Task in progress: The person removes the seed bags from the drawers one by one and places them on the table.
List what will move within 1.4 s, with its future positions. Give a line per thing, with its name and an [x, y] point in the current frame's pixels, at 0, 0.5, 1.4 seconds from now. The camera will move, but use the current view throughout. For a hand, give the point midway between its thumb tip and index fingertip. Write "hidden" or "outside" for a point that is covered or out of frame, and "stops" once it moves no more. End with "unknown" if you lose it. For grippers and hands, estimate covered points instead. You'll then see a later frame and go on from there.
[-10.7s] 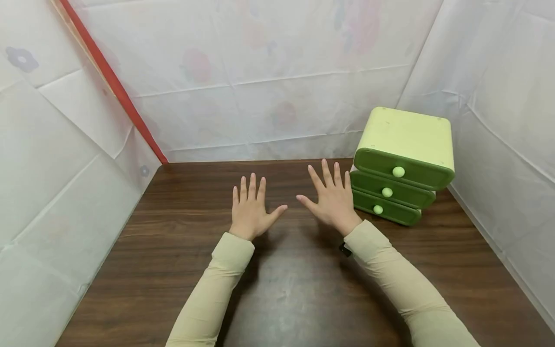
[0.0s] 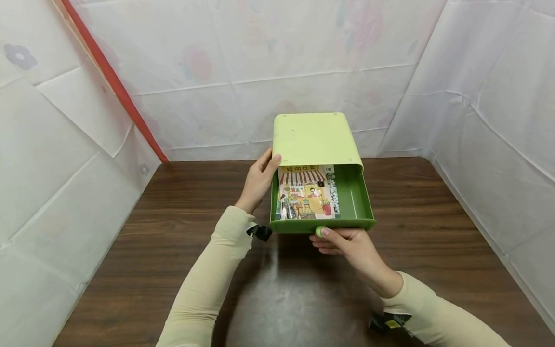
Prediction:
right hand: [310, 232] [312, 241] [328, 176]

